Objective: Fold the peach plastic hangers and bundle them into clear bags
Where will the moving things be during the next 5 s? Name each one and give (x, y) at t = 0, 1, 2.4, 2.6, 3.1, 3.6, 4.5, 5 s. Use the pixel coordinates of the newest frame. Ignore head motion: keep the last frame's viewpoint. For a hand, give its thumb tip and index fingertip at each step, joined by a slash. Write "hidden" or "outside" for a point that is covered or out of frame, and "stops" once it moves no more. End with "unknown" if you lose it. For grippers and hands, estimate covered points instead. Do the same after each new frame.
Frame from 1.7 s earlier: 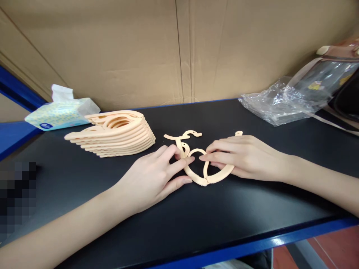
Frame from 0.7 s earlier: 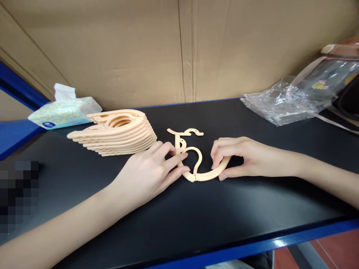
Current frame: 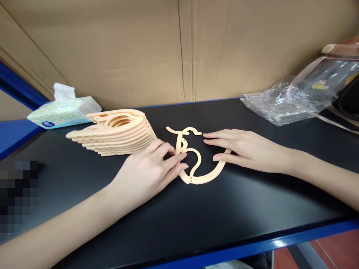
peach folding plastic hanger: (194, 167) (195, 165) (187, 165) (185, 163) (187, 164) (186, 164) (188, 164) (191, 169)
small peach hanger end piece with hook: (185, 132) (191, 132) (218, 134) (217, 145) (215, 150) (218, 156) (215, 153) (215, 154)
left hand: (185, 164)/(183, 155) (186, 165)/(186, 153) (178, 160)/(185, 153) (177, 158)/(183, 151) (177, 160)/(186, 153) (188, 172)/(193, 159) (188, 181)/(189, 187) (191, 185)/(182, 190)
right hand: (214, 159)/(203, 143) (212, 154)/(199, 136) (218, 148)/(218, 149) (218, 147)/(218, 147) (215, 150)/(220, 152) (214, 160)/(225, 157) (215, 156)/(216, 154) (215, 157)/(210, 157)

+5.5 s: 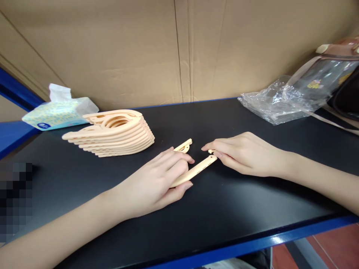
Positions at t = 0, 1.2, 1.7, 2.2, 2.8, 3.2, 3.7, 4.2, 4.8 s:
left hand: (187, 182)/(184, 184) (185, 177)/(183, 182) (185, 175)/(186, 177) (184, 173)/(186, 174) (185, 175)/(186, 174) (187, 176)/(186, 177) stops
right hand: (215, 153)/(205, 153) (213, 155)/(205, 159) (208, 160)/(208, 164) (210, 156)/(217, 163) (207, 158)/(219, 163) stops

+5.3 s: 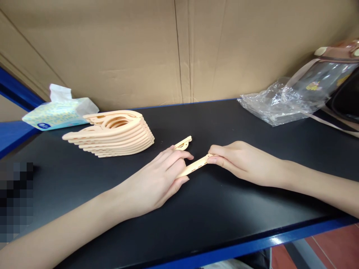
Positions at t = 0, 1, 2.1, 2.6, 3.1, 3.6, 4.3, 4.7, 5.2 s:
peach folding plastic hanger: (188, 164) (191, 167) (192, 169) (191, 168) (189, 170) (185, 183) (184, 183) (186, 178) (186, 172)
small peach hanger end piece with hook: (215, 155) hidden (228, 162) (216, 144) (213, 152) (205, 171) (204, 177) (202, 166) (213, 156)
left hand: (186, 177)/(187, 177) (187, 180)/(190, 178) (186, 185)/(193, 182) (189, 185)/(186, 185) (190, 183)/(187, 176) (184, 164)/(187, 151) (188, 170)/(191, 152) (186, 168)/(190, 152) (185, 168)/(186, 153)
right hand: (206, 158)/(219, 167) (212, 166)/(221, 164) (213, 181)/(209, 167) (216, 147)/(212, 149) (214, 153)/(207, 154) (212, 177)/(200, 178) (209, 215)/(208, 184) (212, 185)/(204, 176) (212, 185)/(216, 165)

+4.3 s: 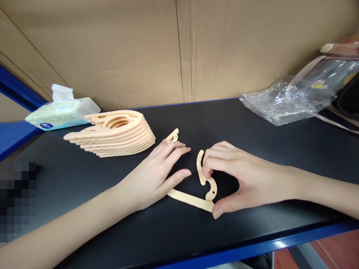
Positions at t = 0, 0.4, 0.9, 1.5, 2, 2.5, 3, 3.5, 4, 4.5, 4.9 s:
peach folding plastic hanger: (185, 184) (187, 179) (186, 173) (188, 168) (188, 167) (188, 166) (188, 166) (188, 165) (188, 163) (188, 163) (188, 159)
small peach hanger end piece with hook: (205, 178) (203, 166) (214, 156) (217, 150) (210, 155) (207, 164) (209, 166) (203, 169) hidden hidden hidden
right hand: (210, 217)/(210, 186) (213, 187)/(205, 177) (213, 187)/(217, 166) (215, 157)/(223, 158) (215, 166)/(212, 166) (213, 181)/(214, 177) (214, 179)/(213, 174) (216, 175)/(217, 179) (215, 170)/(210, 175) (214, 170)/(211, 174) (214, 160)/(209, 165)

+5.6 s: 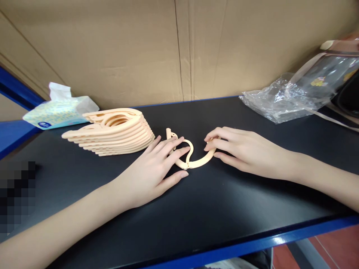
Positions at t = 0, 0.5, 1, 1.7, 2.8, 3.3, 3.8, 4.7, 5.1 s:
peach folding plastic hanger: (190, 155) (193, 156) (193, 156) (191, 154) (196, 154) (198, 153) (196, 153) (196, 157) (195, 160)
left hand: (187, 172)/(190, 150) (185, 171)/(192, 153) (187, 172)/(192, 153) (187, 172)/(192, 153) (187, 173)/(195, 153) (186, 173)/(197, 154) (187, 173)/(198, 155) (185, 171)/(197, 155) (186, 173)/(196, 151)
right hand: (216, 152)/(208, 153) (216, 153)/(207, 151) (215, 155)/(205, 153) (210, 161)/(201, 154) (209, 178)/(208, 160) (209, 172)/(210, 163) (212, 168)/(214, 165) (215, 170)/(203, 161) (216, 171)/(201, 161)

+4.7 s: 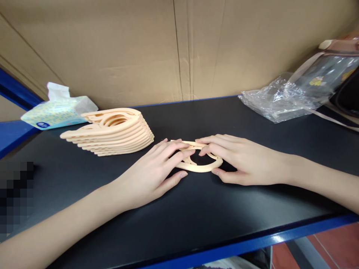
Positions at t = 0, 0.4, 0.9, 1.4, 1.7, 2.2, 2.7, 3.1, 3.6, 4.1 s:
peach folding plastic hanger: (195, 157) (193, 160) (191, 162) (188, 166) (190, 169) (194, 169) (192, 169) (194, 169) (168, 151) (180, 154)
left hand: (184, 171)/(196, 154) (185, 173)/(195, 151) (188, 178)/(195, 152) (184, 180)/(188, 157) (182, 181)/(180, 166) (188, 186)/(186, 163) (195, 188)/(195, 154) (195, 186)/(201, 153) (173, 139)/(183, 133) (185, 166)/(192, 160)
right hand: (214, 169)/(202, 161) (215, 171)/(200, 161) (214, 171)/(202, 164) (211, 181)/(203, 162) (213, 181)/(203, 157) (204, 163)/(191, 158) (200, 167)/(199, 166) (205, 168)/(196, 168) (209, 144)/(202, 142) (209, 153)/(203, 154)

